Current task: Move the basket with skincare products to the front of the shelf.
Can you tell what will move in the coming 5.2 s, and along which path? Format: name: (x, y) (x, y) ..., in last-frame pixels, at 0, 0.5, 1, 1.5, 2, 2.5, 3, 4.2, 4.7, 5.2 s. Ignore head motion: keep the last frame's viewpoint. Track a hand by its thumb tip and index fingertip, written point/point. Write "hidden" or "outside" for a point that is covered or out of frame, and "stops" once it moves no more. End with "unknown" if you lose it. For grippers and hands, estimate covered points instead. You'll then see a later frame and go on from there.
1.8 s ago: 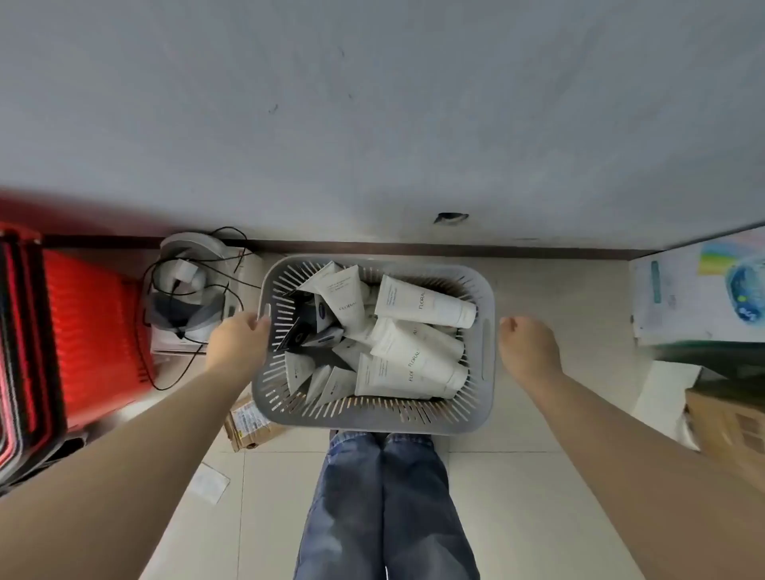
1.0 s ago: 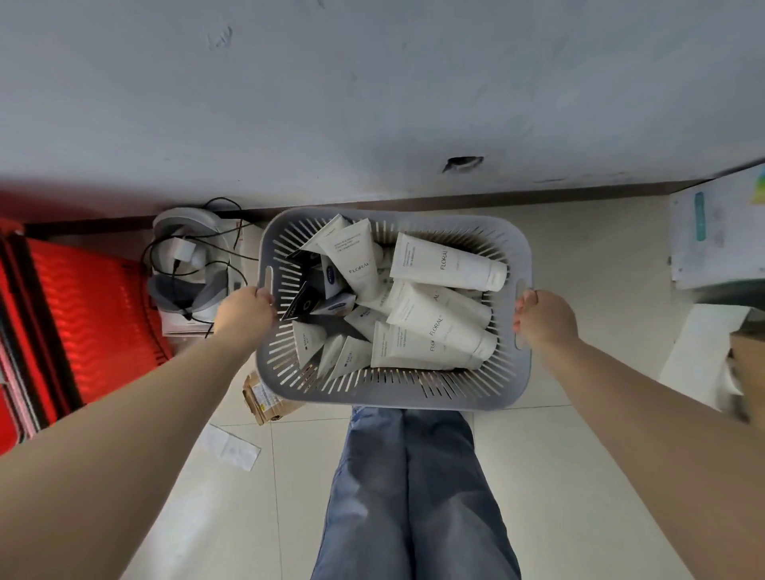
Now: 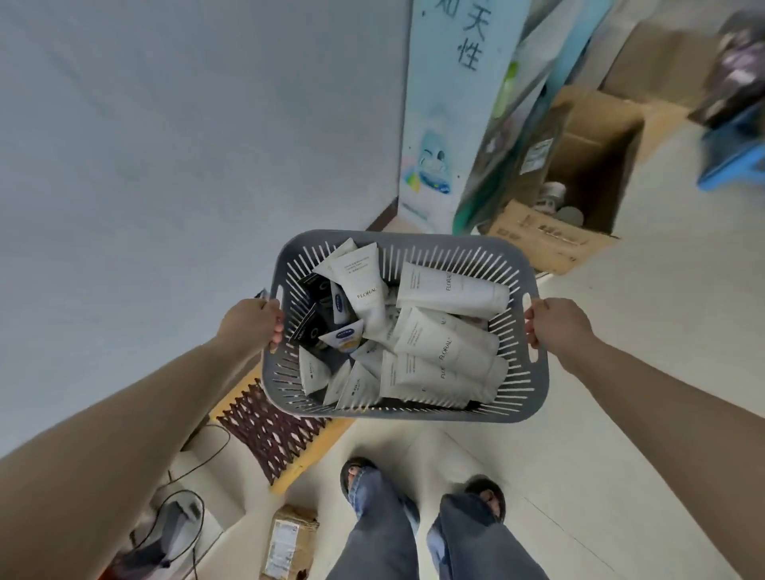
gray slotted plastic basket: (405, 326) (690, 367) outside outside outside outside outside outside outside outside
left hand: (277, 306)/(288, 323) (556, 274)/(560, 306) outside outside outside outside outside outside outside outside
right hand: (535, 308)/(525, 326) outside outside outside outside outside outside outside outside outside

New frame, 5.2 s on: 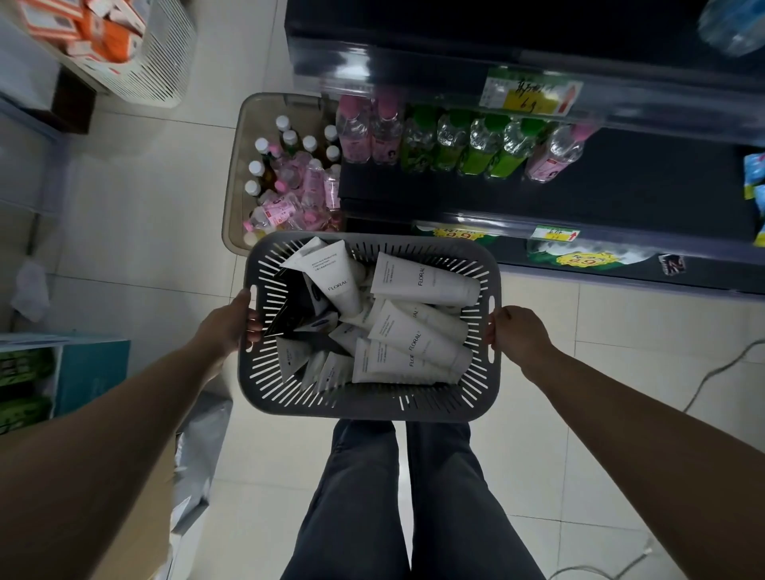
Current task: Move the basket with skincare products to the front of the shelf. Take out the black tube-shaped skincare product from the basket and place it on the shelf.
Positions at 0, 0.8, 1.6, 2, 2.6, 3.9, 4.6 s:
gray slotted plastic basket: (369, 328) (376, 337) (353, 328) (353, 328) (353, 328) (353, 328) hidden
black and green tube with orange stripe: (285, 317) hidden hidden hidden (271, 306) hidden hidden
left hand: (248, 286)/(264, 321) (254, 359)/(264, 364) (264, 343)/(270, 323) (289, 344)/(285, 322) (276, 333)/(285, 317) unknown
right hand: (497, 312)/(487, 332) (499, 279)/(501, 299) (286, 284)/(283, 282) (281, 266)/(275, 267) (291, 262)/(288, 266) unknown

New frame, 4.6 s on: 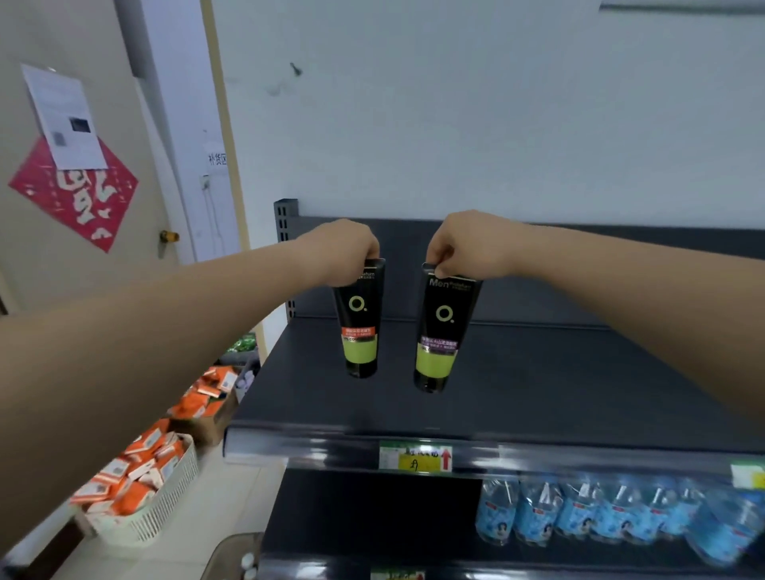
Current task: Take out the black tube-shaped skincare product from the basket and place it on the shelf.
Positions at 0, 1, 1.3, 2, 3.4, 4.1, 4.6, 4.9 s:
black and green tube with orange stripe: (359, 317) (386, 310) stops
black and green tube with purple stripe: (442, 326) (433, 312) stops
left hand: (353, 254)/(365, 264) (380, 266)/(393, 271) (382, 266)/(394, 273) (386, 268)/(396, 272) (381, 269)/(394, 272) (377, 276)/(379, 252) (288, 369)/(280, 323) (206, 529)/(191, 460)
right hand: (437, 268)/(431, 270) (428, 271)/(419, 273) (427, 272)/(421, 272) (429, 273)/(422, 274) (427, 277)/(422, 277) (414, 269)/(412, 247) (315, 358)/(308, 310) (211, 518)/(193, 455)

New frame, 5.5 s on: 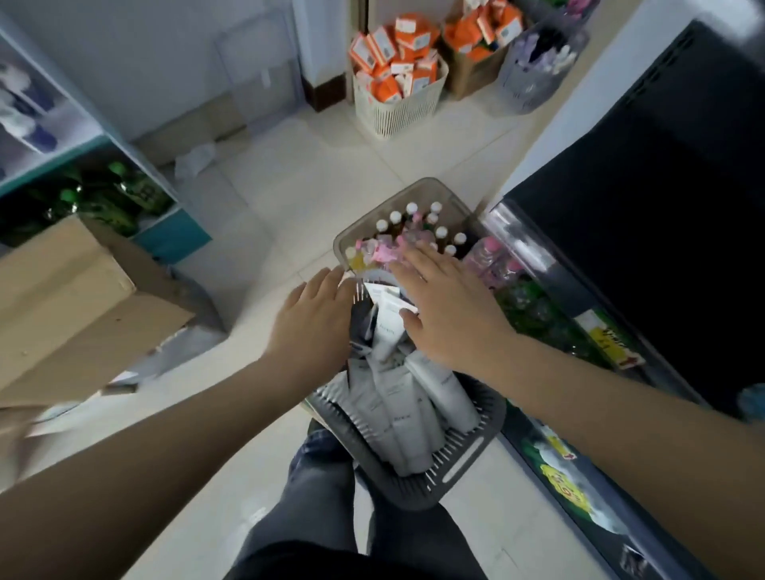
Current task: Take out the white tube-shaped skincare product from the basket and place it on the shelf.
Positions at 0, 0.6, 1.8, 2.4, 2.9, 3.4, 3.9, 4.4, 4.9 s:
white Nivea Men tube: hidden hidden (356, 340) (389, 265) (555, 170) hidden hidden hidden outside
white Nivea Men tube: hidden hidden (358, 315) (436, 276) (668, 247) hidden hidden hidden outside
left hand: (348, 313)/(352, 272) (339, 350)/(351, 330) (335, 335)/(351, 327) (365, 233)/(399, 233) (597, 47)/(616, 73) unknown
right hand: (401, 304)/(391, 249) (385, 335)/(369, 323) (379, 314)/(371, 316) (470, 243)/(446, 244) outside/(721, 173) unknown

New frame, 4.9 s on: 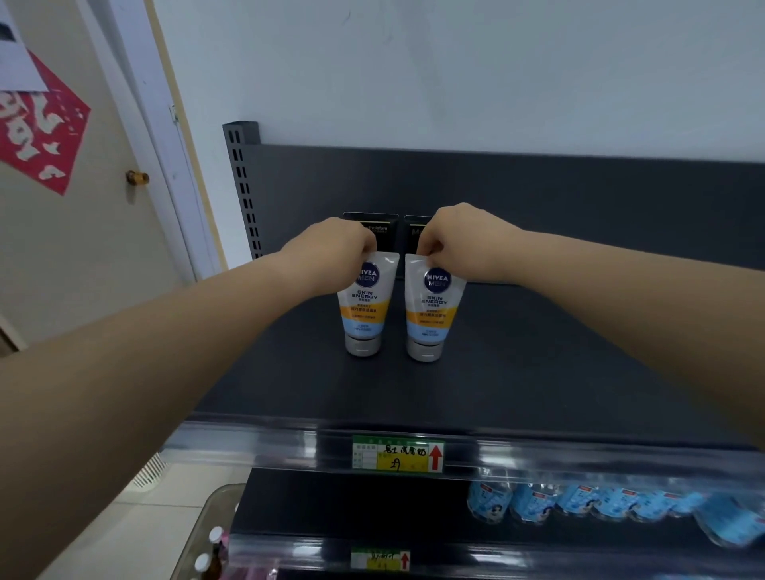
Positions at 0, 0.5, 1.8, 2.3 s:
left hand: (353, 249)/(364, 257) (362, 253)/(373, 262) (357, 259)/(373, 260) (317, 274)/(332, 234)
right hand: (434, 251)/(419, 259) (431, 260)/(412, 264) (434, 264)/(415, 260) (397, 263)/(378, 232)

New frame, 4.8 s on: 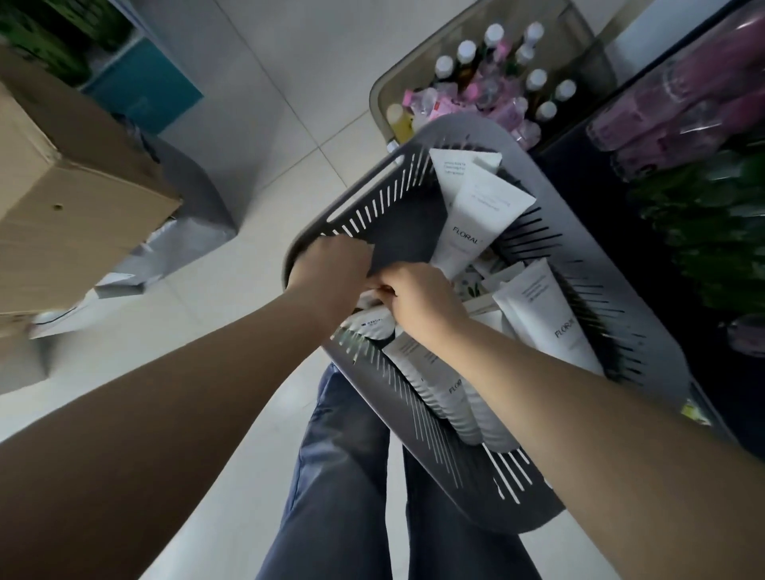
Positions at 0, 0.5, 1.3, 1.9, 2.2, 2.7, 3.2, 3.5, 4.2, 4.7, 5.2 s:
small white tube with blue print: (380, 255) (395, 242) hidden hidden hidden hidden hidden hidden hidden hidden hidden
small white tube with blue print: (372, 297) (418, 290) hidden hidden hidden hidden hidden hidden hidden hidden hidden
left hand: (338, 255)/(344, 252) (350, 217)/(374, 210) unknown
right hand: (382, 288)/(375, 288) (444, 266)/(434, 261) unknown

